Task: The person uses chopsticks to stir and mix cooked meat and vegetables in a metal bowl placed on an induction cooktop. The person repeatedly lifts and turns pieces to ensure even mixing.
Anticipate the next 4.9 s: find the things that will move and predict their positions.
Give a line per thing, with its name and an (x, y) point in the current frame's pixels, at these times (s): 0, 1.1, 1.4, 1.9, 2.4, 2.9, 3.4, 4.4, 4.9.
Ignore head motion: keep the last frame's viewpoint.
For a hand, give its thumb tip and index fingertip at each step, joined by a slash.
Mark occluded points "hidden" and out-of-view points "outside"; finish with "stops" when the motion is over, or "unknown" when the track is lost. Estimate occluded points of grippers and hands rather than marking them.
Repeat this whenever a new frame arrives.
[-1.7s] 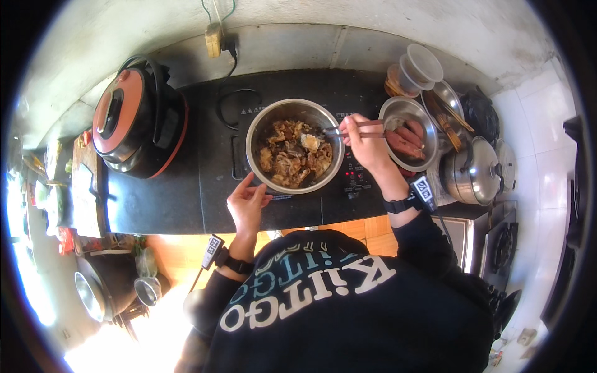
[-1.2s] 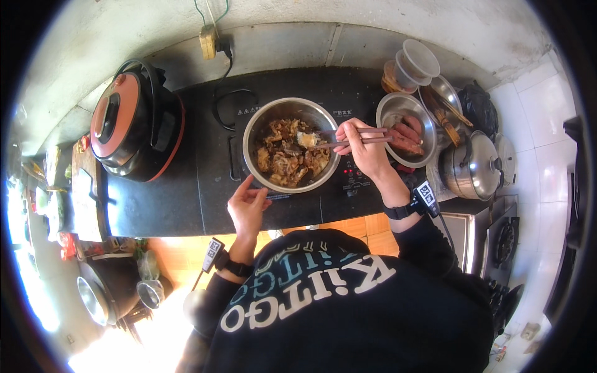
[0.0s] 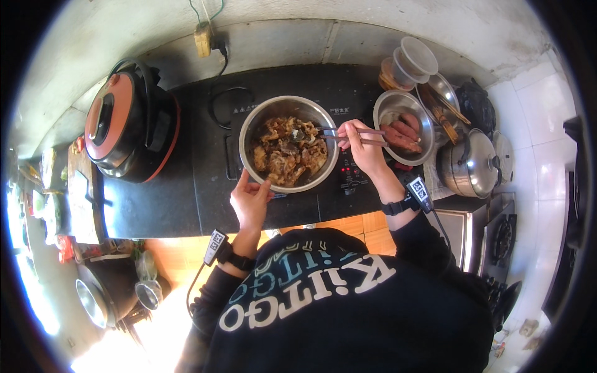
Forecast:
pair of brown chopsticks: (351, 136) (352, 126) (354, 131) (314, 175) (328, 169) (356, 142) (340, 145) (376, 122) (359, 131)
left hand: (268, 181)/(249, 168) (259, 187)/(253, 184) (261, 184)/(259, 187) (260, 185)/(260, 188) (258, 188)/(258, 195) (238, 203)/(237, 224) (236, 213)/(236, 235) stops
right hand: (349, 123)/(342, 131) (350, 111)/(340, 123) (350, 117)/(340, 125) (306, 175)/(309, 168) (333, 183)/(334, 181) (354, 131)/(345, 138) (337, 135)/(330, 140) (379, 106)/(368, 118) (360, 116)/(351, 129)

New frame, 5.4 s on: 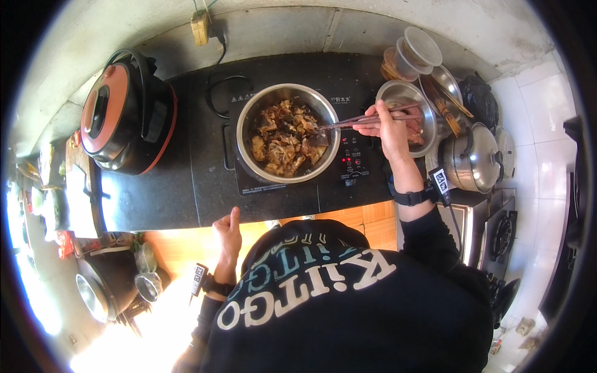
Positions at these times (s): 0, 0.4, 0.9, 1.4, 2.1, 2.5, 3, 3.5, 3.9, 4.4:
pair of brown chopsticks: (369, 118) (367, 131) (373, 129) (352, 144) (352, 130) (357, 133) (338, 127) (349, 123) (343, 136) (323, 108)
left hand: (236, 207)/(237, 230) (235, 207)/(236, 229) (241, 199)/(239, 214) (264, 169)/(238, 149) (260, 169)/(236, 151) (252, 172)/(235, 157) (263, 170)/(258, 171) stops
right hand: (381, 98)/(369, 112) (369, 112)/(359, 127) (373, 109)/(364, 127) (343, 129)/(340, 143) (349, 113)/(341, 127) (356, 116)/(346, 127) (337, 113)/(326, 121) (348, 116)/(341, 121) (334, 122)/(327, 131) (316, 99)/(313, 106)

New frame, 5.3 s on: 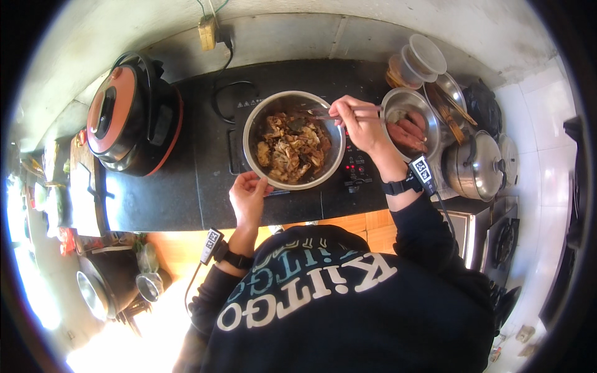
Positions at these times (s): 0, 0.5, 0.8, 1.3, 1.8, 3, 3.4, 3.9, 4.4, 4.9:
pair of brown chopsticks: (343, 113) (314, 183) (339, 163) (346, 126) (310, 135) (313, 136) (314, 107) (322, 117) (329, 119) (317, 130)
left hand: (265, 177)/(259, 175) (266, 178)/(260, 175) (260, 179)/(257, 179) (261, 177)/(260, 178) (264, 171)/(260, 173) (253, 178)/(247, 174) (237, 214)/(236, 213) (231, 224)/(230, 225) stops
right hand: (336, 107)/(332, 115) (305, 190)/(307, 179) (337, 168)/(340, 167) (345, 112)/(334, 122) (300, 126)/(298, 129) (298, 131)/(296, 135) (306, 93)/(300, 109) (316, 104)/(310, 119) (332, 101)/(321, 115) (310, 116)/(305, 128)

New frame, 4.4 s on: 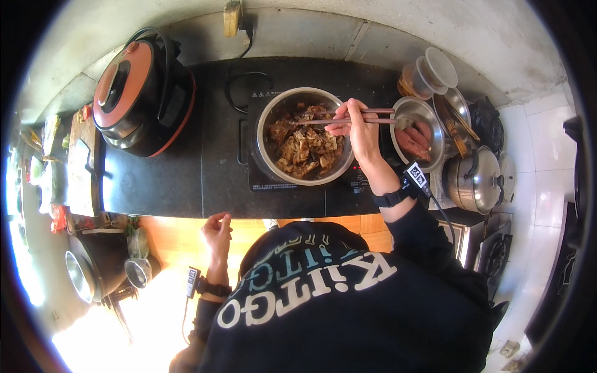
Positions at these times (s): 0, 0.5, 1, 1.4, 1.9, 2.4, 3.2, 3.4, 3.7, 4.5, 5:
pair of brown chopsticks: (345, 117) (333, 127) (326, 120) (334, 118) (334, 126) (330, 122) (325, 132) (340, 134) (336, 157) (342, 171) (345, 161)
left hand: (228, 214)/(227, 216) (232, 217)/(230, 217) (234, 218)/(233, 217) (234, 212)/(232, 211) (236, 213)/(235, 211) (236, 215)/(233, 213) (241, 217)/(239, 215) (240, 217)/(239, 215) (251, 196)/(251, 199) (276, 174)/(275, 177) (270, 182)/(269, 182)
right hand: (350, 101)/(337, 113) (328, 112)/(321, 123) (314, 109)/(312, 119) (331, 103)/(324, 116) (328, 112)/(324, 122) (327, 107)/(319, 118) (318, 117)/(309, 131) (329, 122)/(320, 137) (326, 149)/(323, 162) (324, 168)/(325, 167) (334, 151)/(330, 156)

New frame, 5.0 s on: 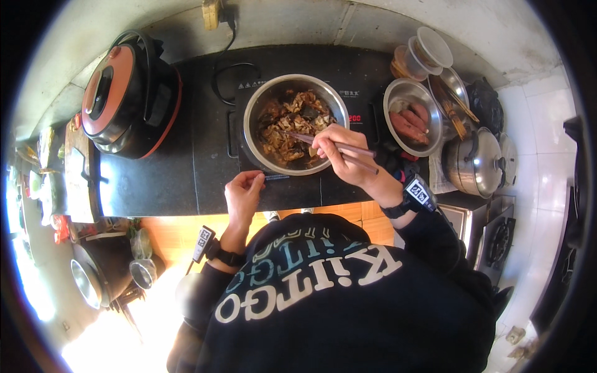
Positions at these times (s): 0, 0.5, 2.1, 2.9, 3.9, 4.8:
pair of brown chopsticks: (336, 148) (330, 146) (327, 140) (308, 173) (324, 160) (334, 147)
left hand: (262, 174)/(261, 174) (264, 170)/(263, 169) (270, 167)/(267, 169) stops
right hand: (323, 138)/(319, 144) (317, 139)/(313, 145) (309, 136)/(308, 139) (294, 161)/(295, 158) (306, 152)/(303, 152) (335, 130)/(323, 143)

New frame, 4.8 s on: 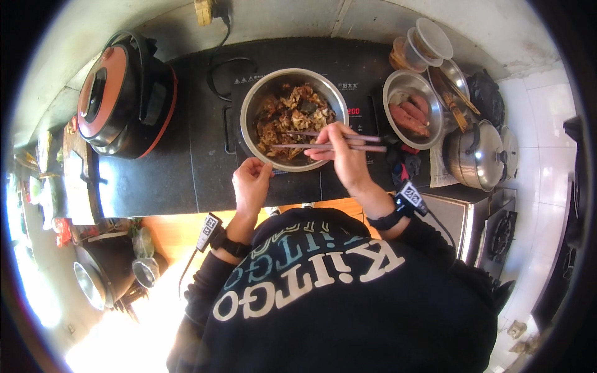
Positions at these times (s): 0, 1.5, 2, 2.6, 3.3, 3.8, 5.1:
pair of brown chopsticks: (332, 142) (334, 142) (309, 131) (315, 136) (338, 133) (359, 135) (332, 97)
left hand: (270, 162)/(268, 166) (270, 163)/(267, 166) (265, 161)/(263, 164) (248, 145)/(248, 146) (244, 142)/(245, 144) (257, 168)/(256, 174) (268, 165)/(269, 170)
right hand: (333, 124)/(321, 137) (332, 126)/(322, 135) (305, 118)/(294, 125) (312, 124)/(304, 134) (330, 123)/(323, 137) (351, 122)/(341, 133) (322, 98)/(322, 98)

